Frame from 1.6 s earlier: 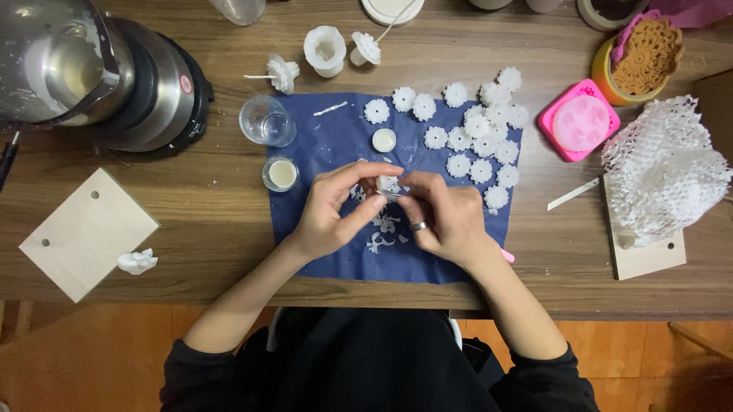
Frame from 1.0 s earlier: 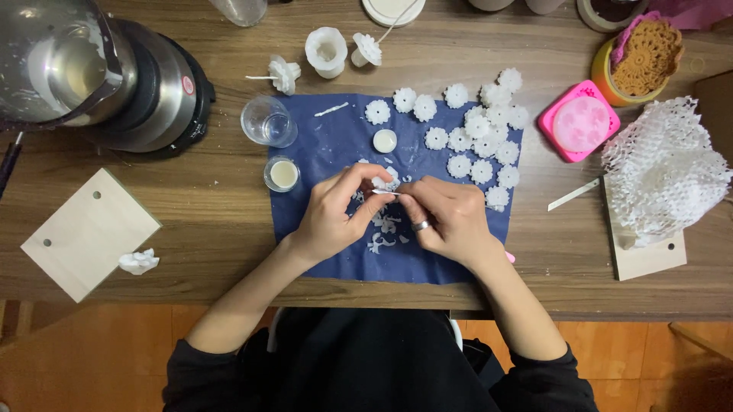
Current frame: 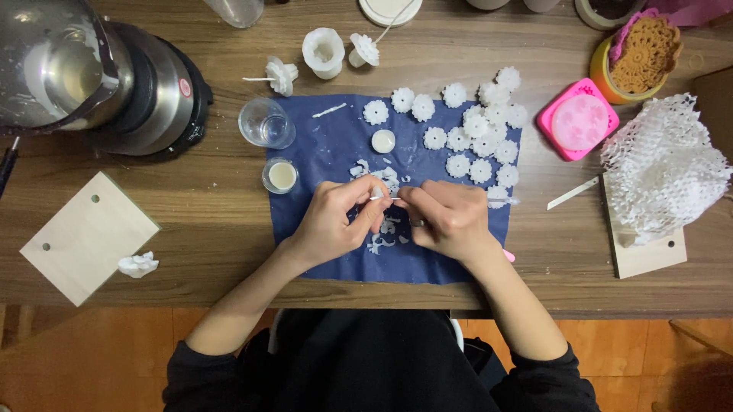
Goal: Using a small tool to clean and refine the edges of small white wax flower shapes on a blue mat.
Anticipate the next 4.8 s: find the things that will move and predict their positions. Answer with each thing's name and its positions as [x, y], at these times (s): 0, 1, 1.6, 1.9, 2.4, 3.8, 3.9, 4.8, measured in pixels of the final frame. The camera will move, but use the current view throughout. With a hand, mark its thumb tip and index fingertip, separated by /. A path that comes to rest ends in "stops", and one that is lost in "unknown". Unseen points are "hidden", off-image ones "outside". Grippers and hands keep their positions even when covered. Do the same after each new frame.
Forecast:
left hand: [386, 195]/[384, 213] [385, 201]/[383, 222] [367, 186]/[379, 210] [370, 190]/[378, 220] [370, 191]/[376, 222] [378, 199]/[374, 232] stops
right hand: [408, 193]/[403, 204] [411, 201]/[375, 192] [413, 203]/[394, 175] [412, 207]/[396, 189] [407, 206]/[403, 186] [394, 208]/[372, 188] [394, 207]/[373, 189] [403, 202]/[377, 182]

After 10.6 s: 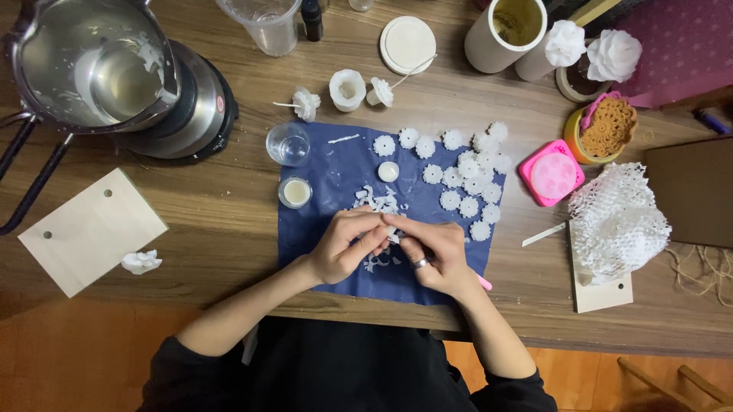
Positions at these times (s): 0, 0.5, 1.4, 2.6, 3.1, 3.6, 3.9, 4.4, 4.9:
left hand: [386, 225]/[383, 252] [388, 228]/[386, 258] [397, 234]/[391, 259] [390, 229]/[399, 247] [390, 221]/[389, 246] [390, 224]/[381, 250] stops
right hand: [402, 237]/[384, 213] [407, 237]/[387, 218] [411, 237]/[390, 230] [404, 238]/[384, 221] [402, 237]/[387, 212] [401, 235]/[388, 220] [405, 234]/[391, 229] [402, 240]/[389, 224] [401, 237]/[385, 221]

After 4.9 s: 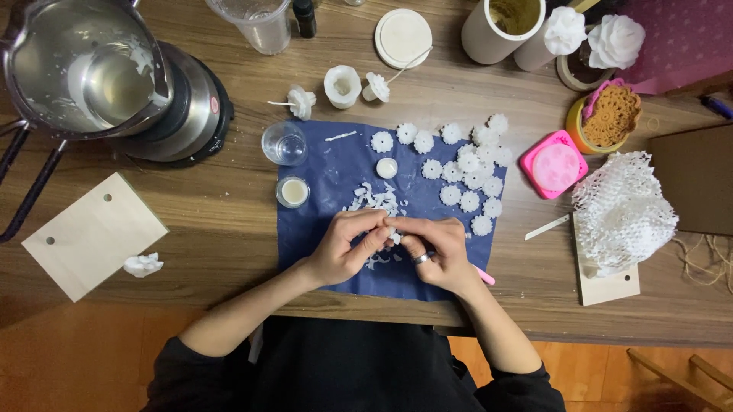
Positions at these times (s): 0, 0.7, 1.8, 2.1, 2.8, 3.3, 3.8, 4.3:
small white wax flower: [395, 238] [396, 241] [401, 233] [385, 227] [386, 227] [388, 229] [384, 233] [380, 221]
left hand: [388, 223]/[383, 249] [392, 227]/[385, 252] [393, 223]/[389, 232] [387, 229]/[393, 226] [388, 229]/[393, 226] [391, 232]/[400, 217] [395, 233]/[398, 220] [387, 221]/[393, 214]
right hand: [398, 233]/[381, 217] [400, 236]/[380, 224] [405, 228]/[391, 215] [405, 235]/[394, 229] [405, 235]/[389, 216] [403, 233]/[396, 216] [402, 235]/[385, 229] [403, 232]/[390, 217]

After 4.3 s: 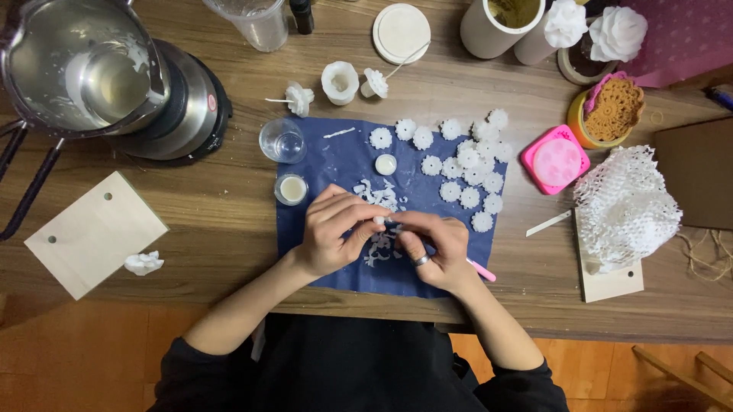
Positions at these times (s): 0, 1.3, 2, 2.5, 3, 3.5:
left hand: [387, 220]/[393, 213] [390, 220]/[396, 211] [390, 221]/[392, 222] [394, 230]/[389, 230] [391, 233]/[386, 227] [389, 223]/[379, 220]
right hand: [403, 231]/[389, 216] [399, 225]/[389, 207] [396, 228]/[384, 219] [395, 230]/[386, 224] [396, 229]/[387, 236] [397, 226]/[382, 223]

